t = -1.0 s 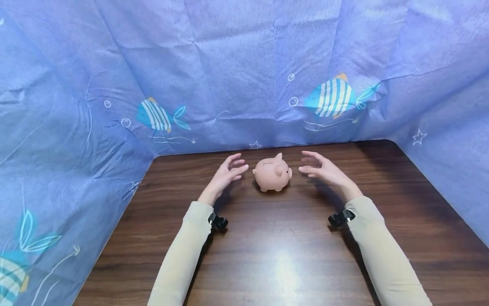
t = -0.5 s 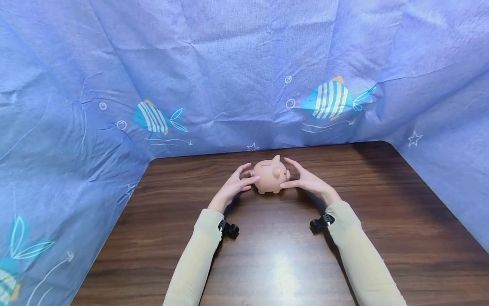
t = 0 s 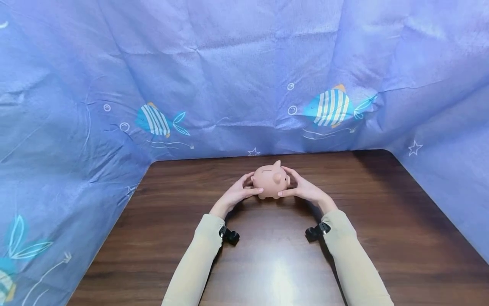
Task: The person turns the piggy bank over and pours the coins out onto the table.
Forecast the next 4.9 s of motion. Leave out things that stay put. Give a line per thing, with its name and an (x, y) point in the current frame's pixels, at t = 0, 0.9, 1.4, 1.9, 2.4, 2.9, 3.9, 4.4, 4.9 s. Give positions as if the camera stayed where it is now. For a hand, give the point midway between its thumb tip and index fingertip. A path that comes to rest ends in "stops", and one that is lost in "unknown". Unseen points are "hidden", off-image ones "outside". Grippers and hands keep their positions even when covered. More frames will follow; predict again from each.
pink piggy bank: (270, 181) (270, 180) (269, 177) (269, 170) (269, 162) (267, 159) (263, 155) (263, 158) (265, 163)
left hand: (258, 180) (259, 182) (258, 179) (257, 173) (255, 164) (252, 161) (248, 155) (247, 155) (251, 157)
right hand: (281, 179) (281, 181) (280, 178) (280, 172) (283, 162) (282, 159) stops

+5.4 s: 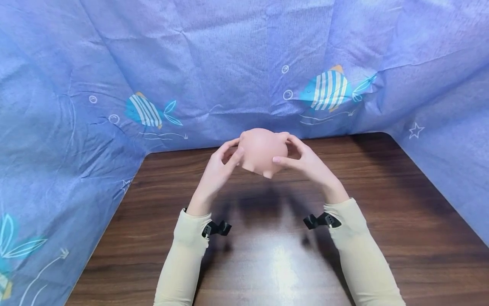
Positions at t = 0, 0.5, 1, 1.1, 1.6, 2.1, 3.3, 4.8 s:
pink piggy bank: (263, 151) (264, 142) (258, 144) (257, 146) (258, 147) (260, 148) (264, 152) (263, 169)
round black plug: hidden (258, 153) (256, 146) (257, 147) (257, 147) (261, 149) (269, 156) (268, 171)
left hand: (243, 144) (248, 149) (248, 150) (248, 150) (248, 150) (251, 151) (261, 156) (262, 170)
right hand: (275, 148) (281, 139) (269, 145) (269, 146) (276, 153) (293, 141) (276, 156) (275, 172)

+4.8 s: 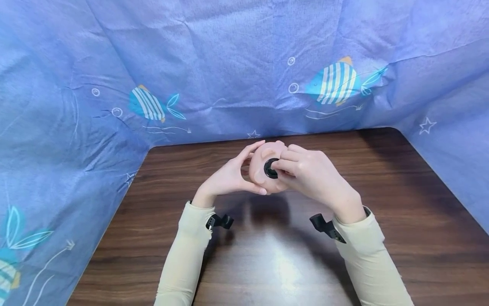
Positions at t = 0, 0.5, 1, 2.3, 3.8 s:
pink piggy bank: (267, 166) (267, 156) (265, 152) (252, 140) (255, 141)
round black plug: (272, 168) (273, 158) (273, 153) (365, 146) (364, 166)
left hand: (266, 166) (264, 157) (258, 153) (240, 142) (244, 144)
right hand: (279, 169) (278, 158) (278, 153) (374, 142) (371, 165)

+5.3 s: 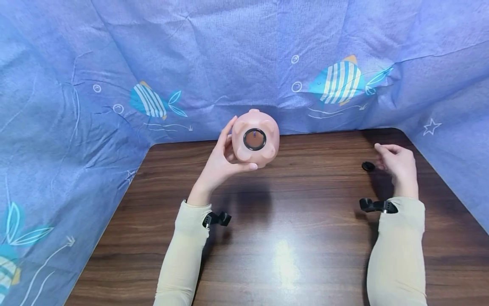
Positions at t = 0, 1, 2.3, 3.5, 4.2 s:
pink piggy bank: (255, 139) (266, 145) (268, 143) (265, 150) (270, 150)
left hand: (244, 142) (257, 148) (258, 147) (255, 148) (259, 154)
right hand: (378, 146) (290, 140) (283, 137) (280, 150) (283, 154)

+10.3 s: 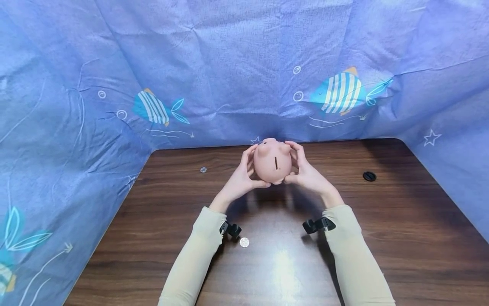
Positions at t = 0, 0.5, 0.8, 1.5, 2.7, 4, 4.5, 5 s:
pink piggy bank: (272, 162) (272, 163) (273, 167) (271, 171) (273, 155) (269, 157) (269, 166) (266, 166)
right hand: (286, 162) (285, 163) (284, 165) (281, 166) (285, 159) (278, 155) (280, 159) (278, 167)

